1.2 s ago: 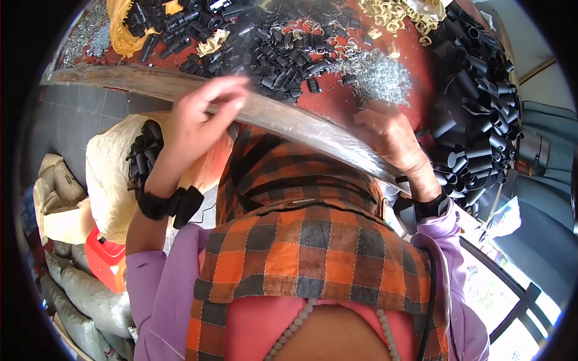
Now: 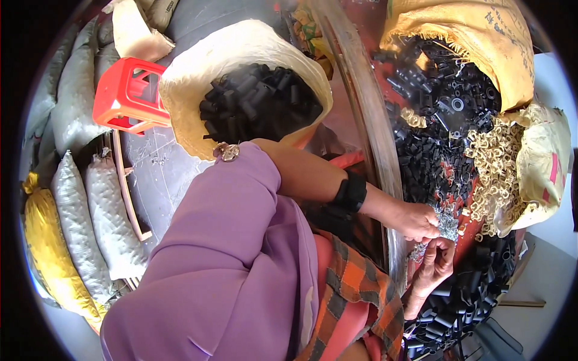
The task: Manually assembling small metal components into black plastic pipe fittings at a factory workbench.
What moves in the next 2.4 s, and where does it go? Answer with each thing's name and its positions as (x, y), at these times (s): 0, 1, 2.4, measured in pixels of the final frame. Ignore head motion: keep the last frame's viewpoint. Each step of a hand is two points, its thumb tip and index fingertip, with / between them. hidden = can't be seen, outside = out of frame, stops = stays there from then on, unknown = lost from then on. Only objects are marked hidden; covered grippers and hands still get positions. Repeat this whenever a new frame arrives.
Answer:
left hand: (436, 239)/(420, 241) (416, 100)/(423, 94) (429, 213)/(438, 213)
right hand: (432, 241)/(433, 245) (439, 237)/(439, 235) (420, 233)/(443, 218)

